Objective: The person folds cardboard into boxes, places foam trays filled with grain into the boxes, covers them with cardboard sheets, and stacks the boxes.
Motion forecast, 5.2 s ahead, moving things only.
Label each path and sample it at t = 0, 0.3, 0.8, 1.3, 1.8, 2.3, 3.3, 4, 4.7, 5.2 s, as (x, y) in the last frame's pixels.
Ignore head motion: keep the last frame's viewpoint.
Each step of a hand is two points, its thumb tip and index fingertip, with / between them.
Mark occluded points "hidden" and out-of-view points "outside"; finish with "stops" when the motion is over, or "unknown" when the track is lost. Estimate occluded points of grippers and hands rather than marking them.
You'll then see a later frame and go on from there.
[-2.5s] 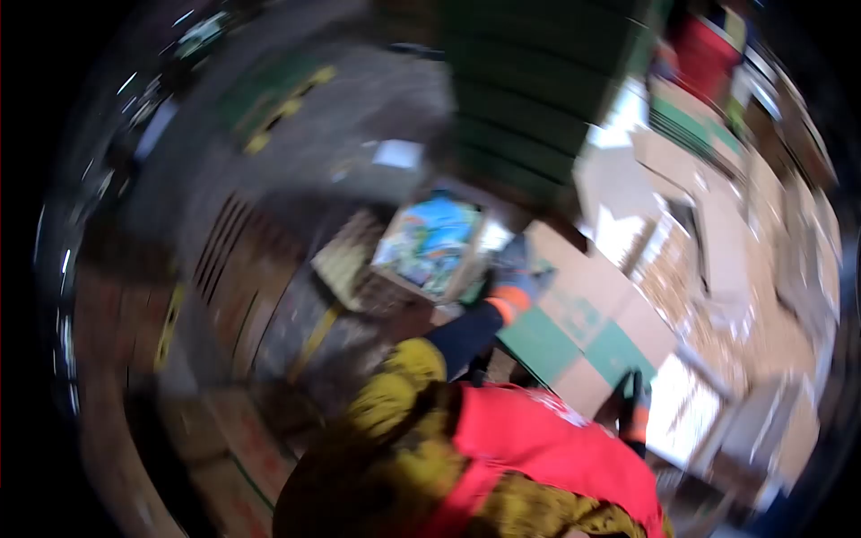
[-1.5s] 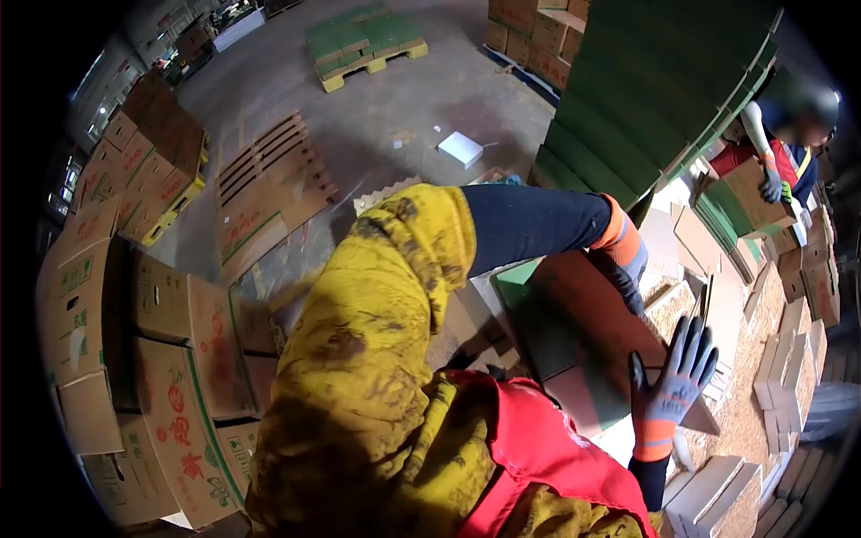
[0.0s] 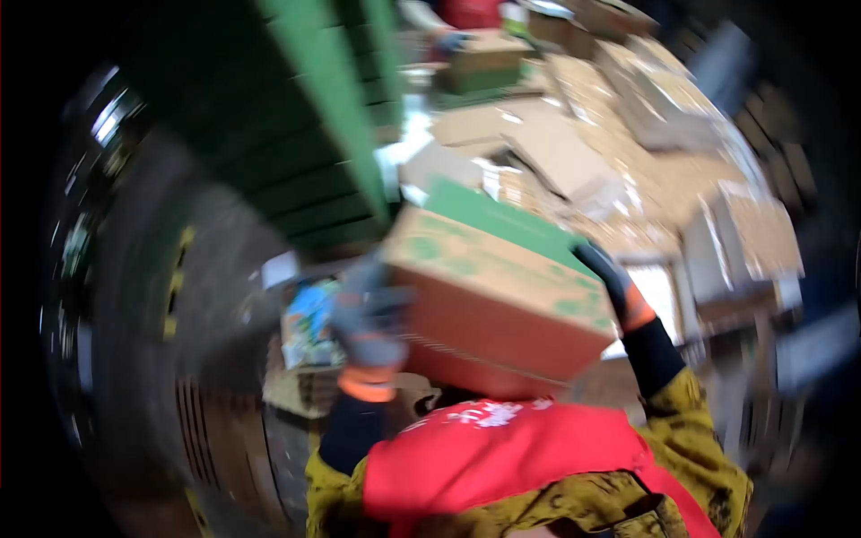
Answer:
green and brown cardboard box: (495, 289) (441, 306) (422, 304) (415, 304) (454, 299) (491, 313) (498, 305) (498, 305) (507, 314) (495, 307)
white foam tray of grain: (747, 235) (747, 235) (744, 236) (747, 251) (601, 248) (517, 292) (490, 308) (490, 308) hidden hidden
brown cardboard sheet: (441, 172) (441, 172) (441, 172) (441, 172) (441, 172) (441, 172) (460, 201) (545, 158) (489, 311) (479, 310)
left hand: (411, 291)/(379, 258) (352, 289)/(343, 277) (340, 277)/(337, 273) (337, 283)/(329, 274) (381, 295)/(378, 276) (408, 294)/(404, 275) (302, 365)/(302, 368) (362, 307)/(362, 293) (413, 308)/(410, 285) (462, 323)/(446, 303)
right hand: (587, 252)/(570, 243) (518, 380)/(514, 365) (755, 269)/(757, 280) (765, 284)/(762, 281) (672, 312)/(675, 288) (587, 291)/(586, 241) (504, 214)/(482, 185) (594, 196)/(586, 184) (551, 344)/(539, 337) (544, 293)/(549, 271)

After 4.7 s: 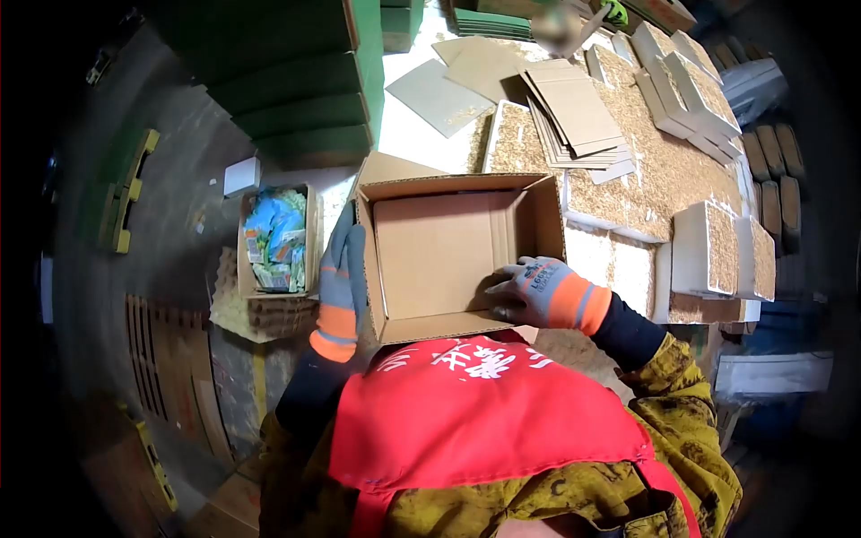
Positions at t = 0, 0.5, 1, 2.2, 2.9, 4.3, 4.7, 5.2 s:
green and brown cardboard box: (460, 258) (448, 247) (541, 58) hidden hidden hidden outside outside
brown cardboard sheet: (441, 256) (428, 250) (562, 73) hidden hidden hidden hidden hidden
tall stack of green boxes: (289, 74) (289, 74) (289, 74) (289, 74) outside (297, 42) (304, 35) (294, 30)
left hand: (355, 240)/(356, 212) (410, 261)/(396, 235) (242, 10)/outside unknown
right hand: (504, 306)/(492, 294) (505, 245)/(515, 221) (642, 153)/(626, 125) unknown

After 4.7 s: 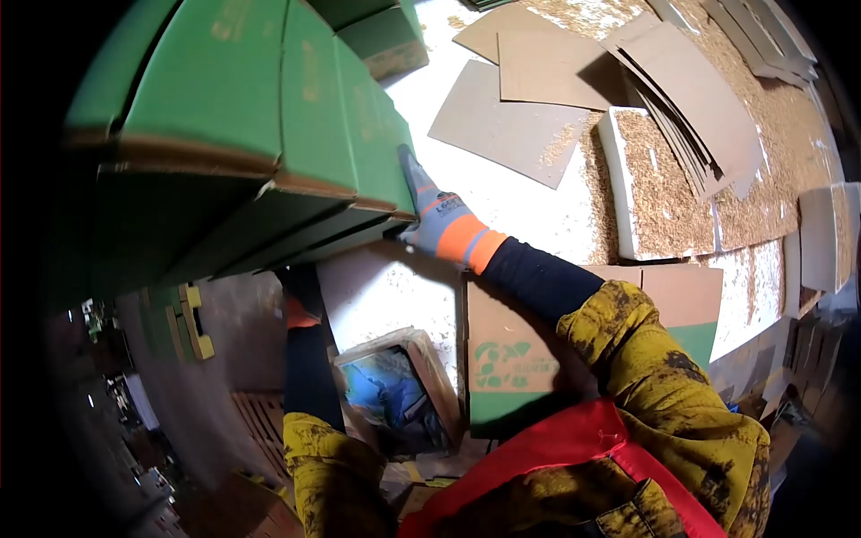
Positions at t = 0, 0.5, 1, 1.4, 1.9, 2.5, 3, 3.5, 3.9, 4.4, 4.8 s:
tall stack of green boxes: (249, 148) (233, 142) (208, 119) (124, 63) stops
green and brown cardboard box: (579, 343) (579, 343) (579, 343) (579, 343) (579, 343) (649, 319) (644, 324) (644, 324) (644, 324) (637, 319) (658, 301)
left hand: (310, 258)/(301, 236) (299, 267)/(298, 247) (313, 325)/(308, 303) (475, 296)/(459, 269) (671, 372)/(666, 332) (812, 372)/(816, 321) unknown
right hand: (399, 231)/(410, 148) (400, 232)/(405, 150) (412, 244)/(424, 162) (740, 387)/(762, 374) (659, 488)/(657, 486) (785, 396)/(792, 366) unknown

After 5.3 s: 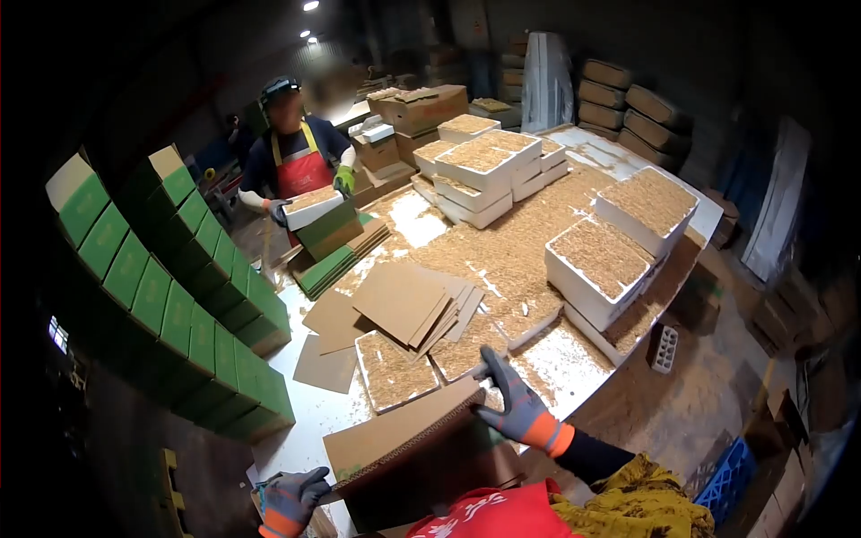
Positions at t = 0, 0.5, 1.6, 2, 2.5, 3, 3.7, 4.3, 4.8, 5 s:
green and brown cardboard box: (417, 451) (374, 482) (372, 459) (368, 454) (358, 455) (380, 475) (379, 469) (373, 457) (372, 454) (379, 445)
white foam tray of grain: (599, 265) (599, 265) (599, 265) (599, 265) (599, 265) (599, 265) (599, 265) (595, 261) (596, 279) (544, 304)
left hand: (318, 489)/(324, 476) (328, 480)/(333, 466) (361, 459)/(360, 451) (308, 473)/(331, 462) (298, 456)/(267, 463) (311, 458)/(277, 460) (305, 462)/(313, 451) (308, 469)/(307, 469) (314, 463)/(310, 462) (322, 457)/(311, 454)
right hand: (477, 409)/(481, 362) (390, 491)/(354, 464) (404, 509)/(370, 482) (406, 469)/(394, 444) (381, 450)/(353, 413) (427, 477)/(395, 458) (458, 510)/(440, 494) (612, 286)/(617, 290) (628, 298)/(630, 290) (597, 328)/(589, 319)

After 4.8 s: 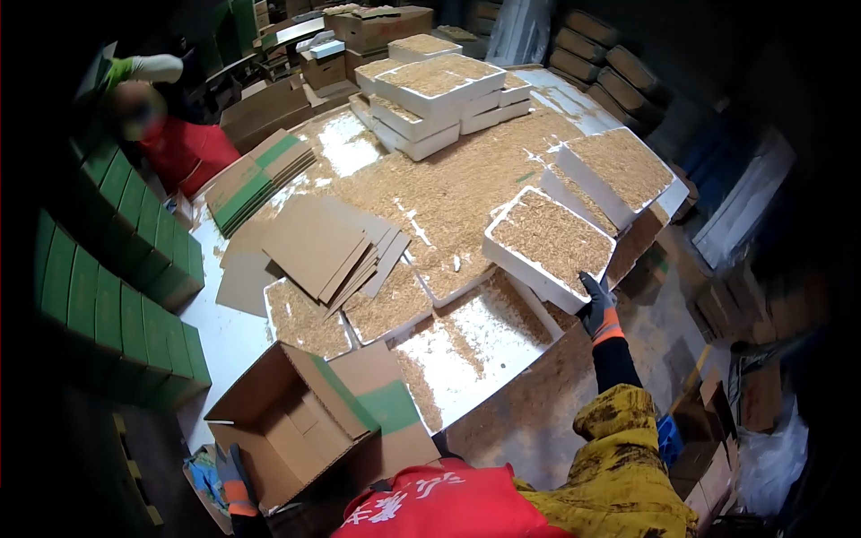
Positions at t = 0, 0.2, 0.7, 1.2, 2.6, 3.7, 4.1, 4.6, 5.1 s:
green and brown cardboard box: (289, 428) (296, 419) (305, 433) (308, 418) (276, 432) (296, 425) (247, 407) (190, 416) (191, 425)
white foam tray of grain: (549, 245) (474, 278) (251, 452) (300, 431) (284, 446) hidden hidden hidden hidden
brown cardboard sheet: (312, 245) (312, 245) (312, 245) (312, 245) (263, 300) (296, 433) (274, 409) (187, 425) (187, 433)
small carton of colourful packets: (209, 482) (209, 482) (209, 482) (209, 482) (209, 482) (209, 482) (216, 491) (256, 491) (275, 499)
left hand: (231, 446)/(228, 442) (237, 440)/(227, 435) (233, 440)/(238, 424) (225, 507)/(212, 502) (279, 455)/(277, 452) (283, 460)/(262, 447) (204, 490)/(191, 487) (237, 524)/(226, 517) (246, 526)/(233, 517)
right hand: (586, 278)/(588, 267) (549, 320)/(539, 303) (298, 454)/(289, 394) (331, 417)/(340, 404) (315, 283)/(291, 272) (321, 414)/(320, 393) (288, 407)/(280, 409) (206, 416)/(211, 408) (201, 424)/(213, 405)

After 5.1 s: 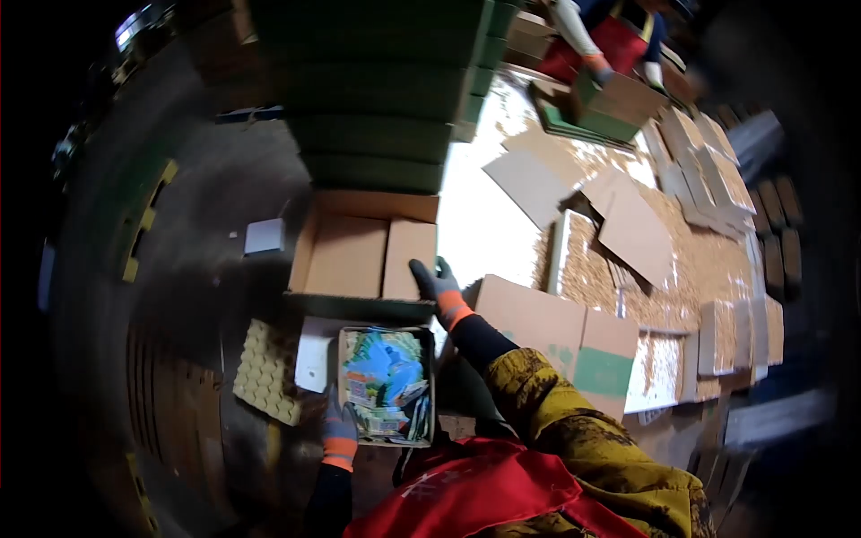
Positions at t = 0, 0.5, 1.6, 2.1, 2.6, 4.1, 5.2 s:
green and brown cardboard box: (366, 253) (386, 258) stops
small carton of colourful packets: (386, 386) (370, 376) hidden hidden hidden (602, 416) (602, 416)
green and brown cardboard box: (554, 343) (532, 363) (654, 367) (663, 380) (672, 395) (592, 384) (576, 355)
white foam tray of grain: (720, 336) (720, 336) (720, 336) (720, 336) (720, 336) (720, 336) (727, 320)
left hand: (346, 404)/(332, 383) (338, 392)/(327, 370) (649, 378)/(637, 346) unknown
right hand: (413, 268)/(432, 258) (611, 374)/(620, 369) (689, 368)/(691, 351) unknown

